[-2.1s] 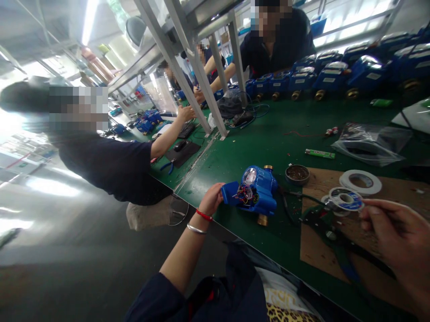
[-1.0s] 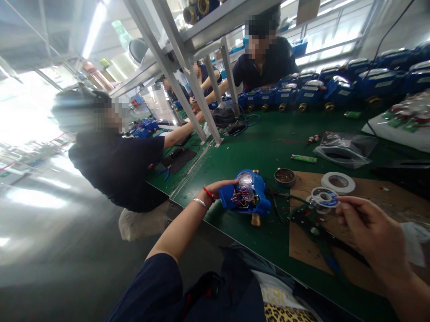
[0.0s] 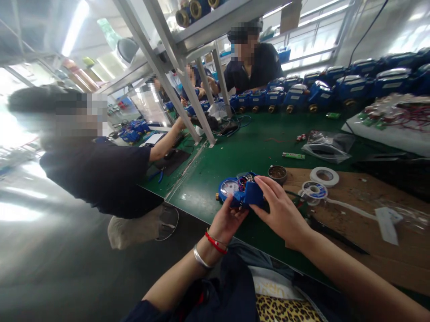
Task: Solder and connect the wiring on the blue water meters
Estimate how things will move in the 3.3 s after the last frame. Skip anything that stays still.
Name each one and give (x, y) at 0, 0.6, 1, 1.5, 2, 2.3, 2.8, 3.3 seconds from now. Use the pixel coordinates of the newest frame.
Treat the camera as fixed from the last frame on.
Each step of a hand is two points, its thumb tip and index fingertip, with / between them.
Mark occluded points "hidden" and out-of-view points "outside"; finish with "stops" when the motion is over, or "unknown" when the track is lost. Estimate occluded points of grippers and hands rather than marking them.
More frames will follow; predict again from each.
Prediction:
left hand: (232, 196)/(239, 197) (231, 197)/(239, 199) (231, 198)/(238, 200) (223, 199)/(230, 204) (226, 184)/(226, 179) stops
right hand: (255, 204)/(255, 178) (259, 180)/(263, 177) (254, 192)/(263, 182) (258, 196)/(268, 202) (263, 192)/(267, 192) (257, 187)/(264, 181) (255, 183)/(261, 188) (255, 184)/(259, 191)

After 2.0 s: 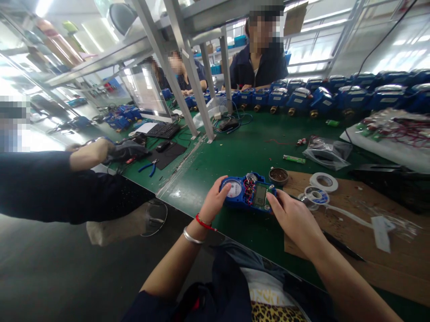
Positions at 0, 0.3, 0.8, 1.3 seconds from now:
right hand: (269, 196)/(271, 195) (264, 190)/(269, 184) (263, 186)/(266, 190) (261, 187)/(263, 194)

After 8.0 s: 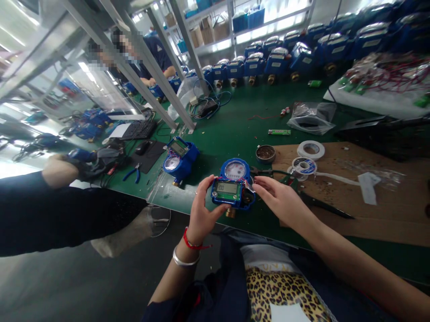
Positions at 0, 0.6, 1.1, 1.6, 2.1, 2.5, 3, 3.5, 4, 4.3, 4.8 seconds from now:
blue water meter: (235, 183) (235, 182) (233, 184) (240, 189) (254, 190) (250, 188) (248, 188) (248, 188) (248, 189) (248, 187) (246, 185)
left hand: (229, 205)/(213, 178) (233, 207)/(217, 179) (252, 205)/(234, 175) (268, 233)/(258, 203) (248, 201)/(244, 180) (234, 195)/(237, 179) (231, 193)/(234, 179) (232, 194)/(235, 180) (234, 194)/(235, 180) (232, 190)/(236, 178) (230, 182)/(236, 173)
right hand: (254, 187)/(252, 180) (251, 205)/(246, 193) (254, 209)/(252, 196) (274, 207)/(272, 184) (309, 196)/(289, 191) (304, 203)/(285, 193) (279, 216)/(272, 203) (273, 210)/(272, 199) (265, 194)/(260, 195) (266, 202)/(261, 200) (261, 214)/(255, 209)

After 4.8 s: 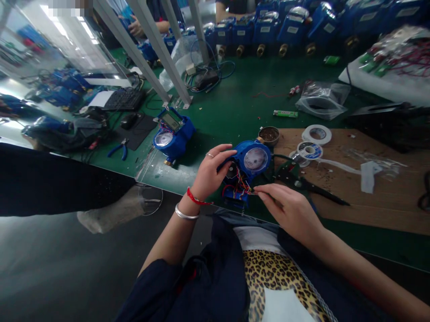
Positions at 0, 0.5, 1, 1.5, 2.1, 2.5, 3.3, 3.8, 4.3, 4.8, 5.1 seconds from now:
green and black wire stripper: (296, 182) (296, 182) (296, 182) (296, 182) (296, 182) (296, 182) (296, 182) (296, 181) (307, 187) (283, 199) (276, 201)
left hand: (229, 162)/(237, 152) (232, 182)/(238, 176) (237, 178)/(242, 180) (236, 176)/(241, 178) (244, 179)/(249, 174) (241, 197)/(245, 191) (242, 195)/(245, 195) stops
right hand: (261, 197)/(254, 192) (249, 187)/(244, 191) (248, 189)/(246, 191) (249, 190)/(247, 193) (249, 186)/(247, 190) (246, 191)/(245, 195) (249, 190)/(247, 193) (296, 192)/(300, 180) (316, 204)/(313, 187) (282, 211)/(265, 209) (272, 213)/(264, 219)

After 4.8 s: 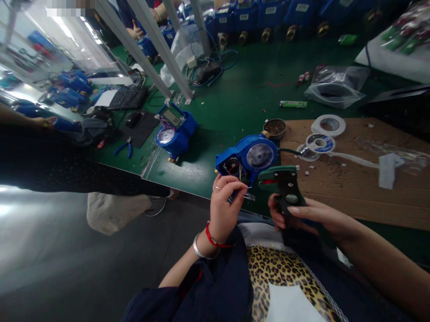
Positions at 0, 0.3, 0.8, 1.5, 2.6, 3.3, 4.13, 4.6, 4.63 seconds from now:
green and black wire stripper: (290, 196) (281, 199) (279, 199) (278, 200) (280, 202) (290, 197) (291, 198) (296, 197) (296, 197)
left hand: (244, 189)/(247, 190) (245, 190)/(247, 191) (244, 190)/(246, 191) (244, 190)/(246, 192) (244, 190)/(246, 190) (243, 190)/(244, 194) (237, 187)/(239, 192) (237, 178)/(246, 174) (239, 178)/(248, 174)
right hand: (288, 209)/(270, 206) (277, 211)/(269, 217) (273, 211)/(270, 219) (273, 214)/(271, 219) (269, 221)/(264, 220) (278, 213)/(270, 209) (279, 212)/(266, 203) (284, 210)/(270, 201) (284, 210)/(270, 201)

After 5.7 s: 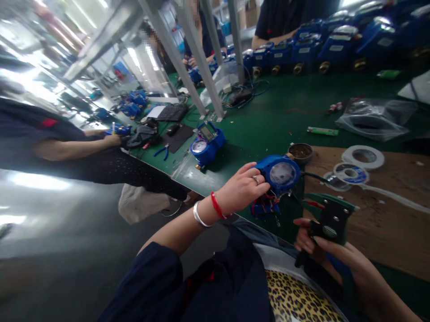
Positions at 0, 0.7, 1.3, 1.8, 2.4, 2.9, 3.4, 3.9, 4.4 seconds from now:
green and black wire stripper: (330, 226) (315, 218) (299, 209) (286, 202) (289, 202) (289, 203) (289, 203) (290, 203) (294, 205)
left hand: (264, 188)/(266, 191) (265, 188)/(269, 184) (266, 180)/(269, 182) (261, 182)/(269, 164) (264, 183)/(268, 164) (263, 185)/(270, 165) (263, 185)/(267, 164) (263, 185)/(266, 164) (266, 184)/(269, 184)

